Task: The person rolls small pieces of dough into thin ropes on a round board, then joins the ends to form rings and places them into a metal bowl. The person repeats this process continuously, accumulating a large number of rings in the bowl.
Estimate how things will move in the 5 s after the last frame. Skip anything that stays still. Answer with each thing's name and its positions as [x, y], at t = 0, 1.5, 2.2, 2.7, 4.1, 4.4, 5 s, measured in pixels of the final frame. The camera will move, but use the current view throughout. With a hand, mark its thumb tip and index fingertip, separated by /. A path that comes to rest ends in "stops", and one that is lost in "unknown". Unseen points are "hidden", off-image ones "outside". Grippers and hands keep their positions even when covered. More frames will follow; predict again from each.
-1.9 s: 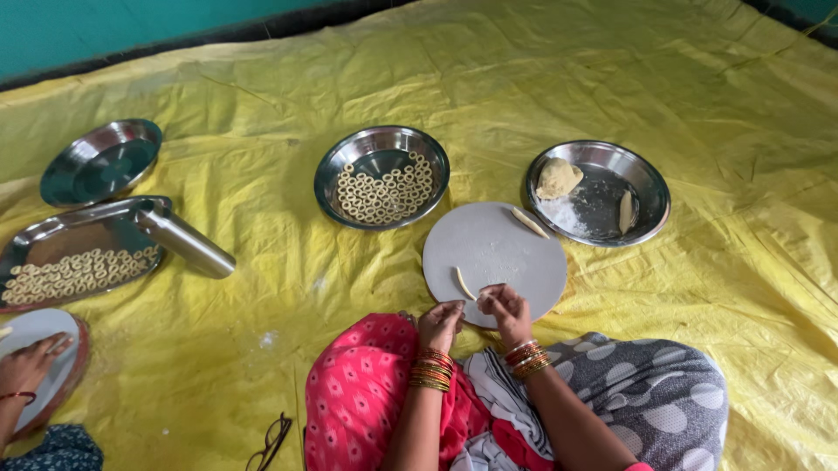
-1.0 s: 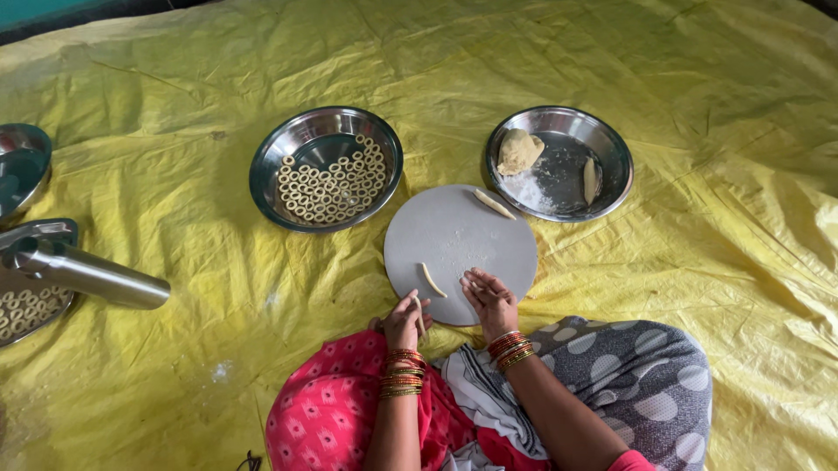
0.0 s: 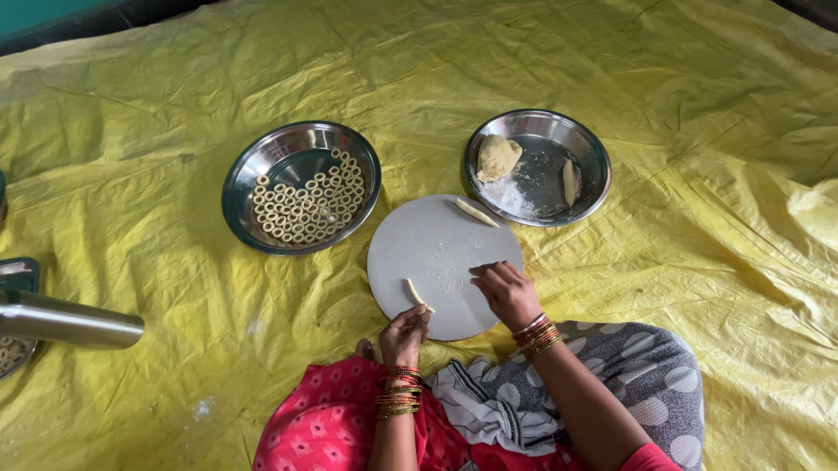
thin dough rope: [427, 311] [449, 312] [454, 317] [423, 329] hidden hidden [438, 366]
tiny dough scrap: [473, 276] [484, 269] [477, 274] [476, 301] hidden hidden hidden
left hand: [425, 315]/[423, 307] [428, 319]/[424, 304] [438, 319]/[431, 304] [430, 317]/[427, 305] [416, 314]/[413, 313] [409, 315]/[405, 310] [423, 321]/[417, 307]
right hand: [472, 280]/[474, 273] [502, 275]/[488, 264] [489, 285]/[479, 274] [496, 281]/[488, 274] [460, 396]/[449, 387] outside [771, 359]/[774, 334]

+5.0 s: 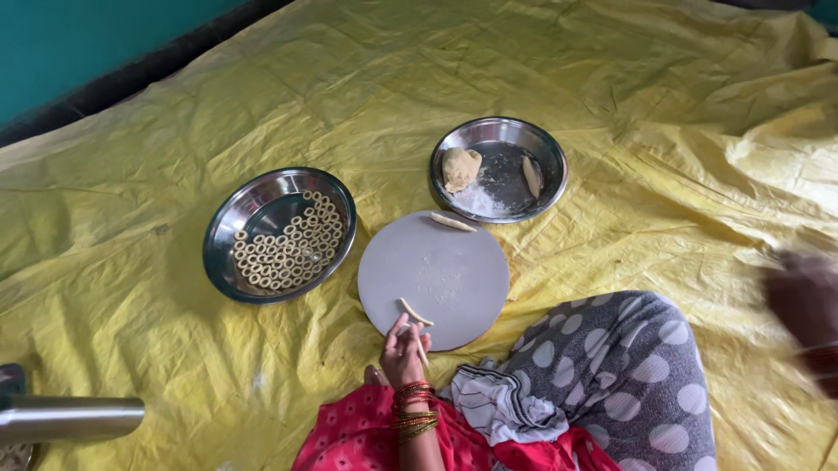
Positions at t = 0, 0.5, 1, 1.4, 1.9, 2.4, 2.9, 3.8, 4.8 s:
thin dough rope: [419, 348] [422, 333] [394, 287] [423, 253] [426, 221] stops
curved dough piece: [414, 313] [414, 313] [414, 313] [414, 313] [415, 291] [413, 292] [410, 292] [417, 260] hidden
left hand: [412, 326]/[404, 315] [419, 321]/[404, 303] [386, 316]/[356, 311] [380, 320]/[357, 316] [377, 321]/[356, 318] [382, 320]/[362, 315] [375, 323]/[352, 320] [369, 316]/[349, 316] [367, 319]/[351, 316]
right hand: [726, 282]/[723, 260] [440, 287]/[429, 290] [423, 285]/[413, 283] [442, 265]/[449, 258] [410, 286]/[413, 286] [409, 285]/[425, 245] [400, 243]/[427, 206] [400, 261]/[424, 227] [386, 341]/[380, 298]

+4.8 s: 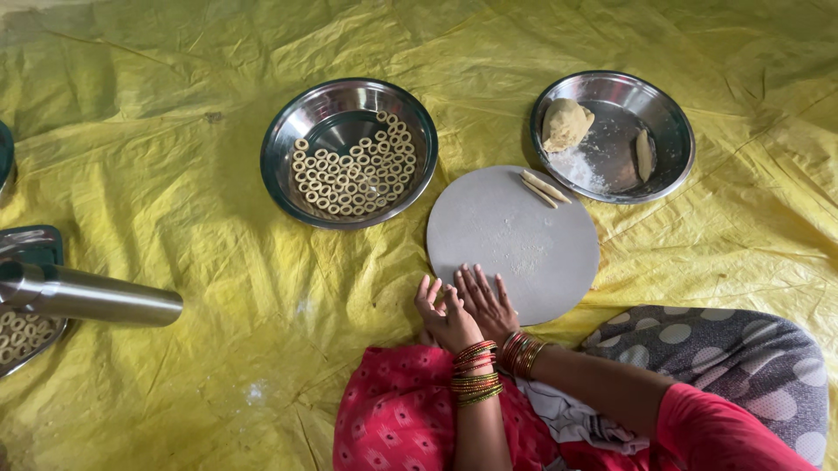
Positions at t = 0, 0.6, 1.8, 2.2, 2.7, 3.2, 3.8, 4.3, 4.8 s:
curved dough piece: hidden [522, 237] [535, 289] [517, 288] [518, 290] [528, 293] [526, 300] [503, 288] [504, 289]
short dough stub: hidden hidden hidden hidden hidden hidden hidden [531, 296] [531, 259]
left hand: [447, 287]/[427, 278] [453, 287]/[433, 278] [523, 305]/[521, 291] [508, 288]/[501, 275] [515, 290]/[507, 276] [515, 298]/[525, 275] [516, 299]/[527, 277] [504, 290]/[478, 262] [501, 291]/[480, 268]
right hand: [454, 311]/[458, 265] [530, 248]/[539, 233] [556, 279]/[543, 277] [527, 304]/[517, 297] [527, 302]/[518, 301] [531, 296]/[523, 300] [531, 301]/[522, 302] [541, 285]/[529, 288] [531, 273]/[519, 267]

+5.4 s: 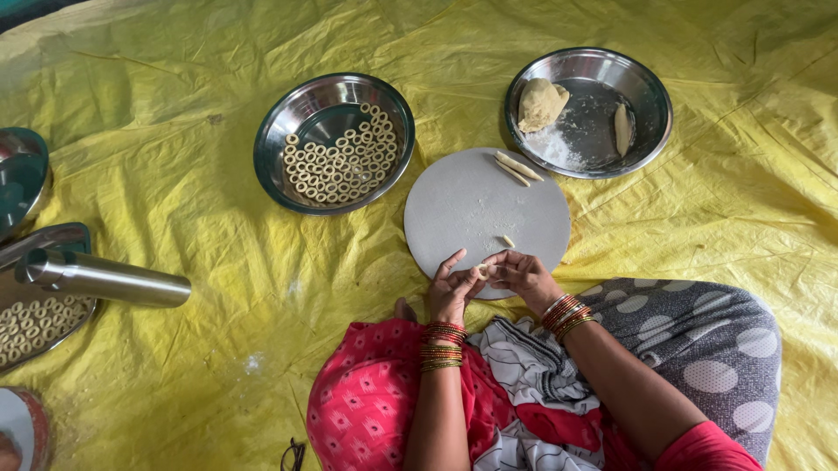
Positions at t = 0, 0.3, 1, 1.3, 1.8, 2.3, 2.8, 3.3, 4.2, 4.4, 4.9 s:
curved dough piece: [482, 271] [483, 269] [487, 268] [486, 271] [482, 273] [479, 274] [482, 274] [418, 228] [321, 132] [315, 142] [315, 142]
left hand: [474, 270]/[463, 253] [472, 268]/[463, 252] [481, 272]/[464, 251] [474, 270]/[462, 251] [476, 273]/[462, 251] [471, 270]/[460, 252] [468, 268]/[452, 254] [321, 244]/[316, 235] [326, 245]/[327, 243] [331, 245]/[320, 242] [348, 245]/[334, 239]
right hand: [493, 269]/[487, 266] [493, 268]/[487, 264] [492, 266]/[484, 266] [491, 267]/[481, 264] [490, 270]/[478, 267] [490, 272]/[480, 267] [493, 271]/[486, 267] [436, 228]/[430, 226] [338, 135]/[322, 122] [329, 139]/[319, 135] [485, 225]/[485, 215]

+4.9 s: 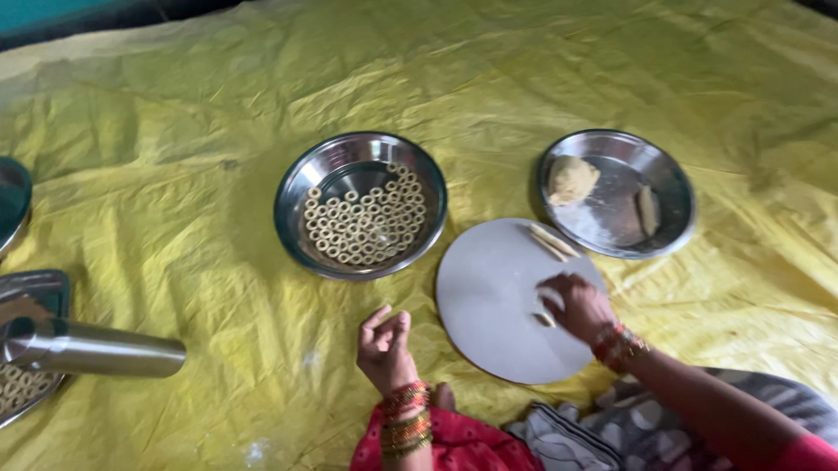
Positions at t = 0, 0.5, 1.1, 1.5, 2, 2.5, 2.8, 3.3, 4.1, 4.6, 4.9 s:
thin dough rope: [547, 247] [557, 248] [575, 318] [571, 323] [564, 366] [564, 366] [564, 366] [567, 323] hidden hidden hidden
left hand: [404, 316]/[387, 307] [400, 327]/[389, 320] [421, 323]/[402, 312] [421, 326]/[402, 313] [420, 325]/[406, 314] [414, 321]/[405, 312] [413, 319]/[405, 312] [413, 314]/[408, 305] [420, 306]/[418, 298] stops
right hand: [542, 299]/[541, 287] [576, 259]/[581, 254] [586, 327]/[590, 318] [569, 326]/[572, 315] [567, 286]/[580, 262] [564, 292]/[594, 269] [564, 281]/[610, 255] [540, 263]/[588, 235] [505, 321]/[549, 292] [536, 285]/[583, 259] [486, 354]/[528, 317]

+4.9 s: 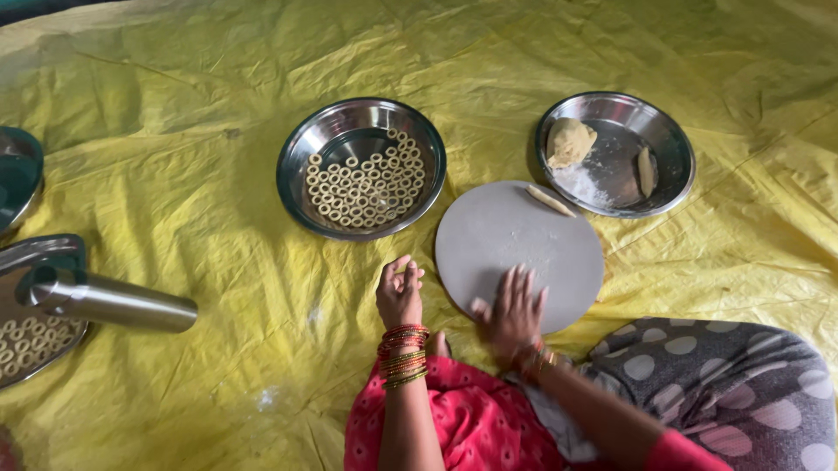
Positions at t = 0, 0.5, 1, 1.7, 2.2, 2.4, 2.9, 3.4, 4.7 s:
thin dough rope: hidden hidden [537, 258] [526, 288] [528, 278] [528, 273] [529, 263] hidden [539, 268]
right hand: [472, 303]/[512, 269] [459, 317]/[493, 278] [524, 237]/[564, 211] [541, 217]/[586, 192] [472, 274]/[502, 235] [501, 230]/[542, 199] [509, 235]/[547, 204] [480, 289]/[513, 252] [528, 245]/[566, 224]

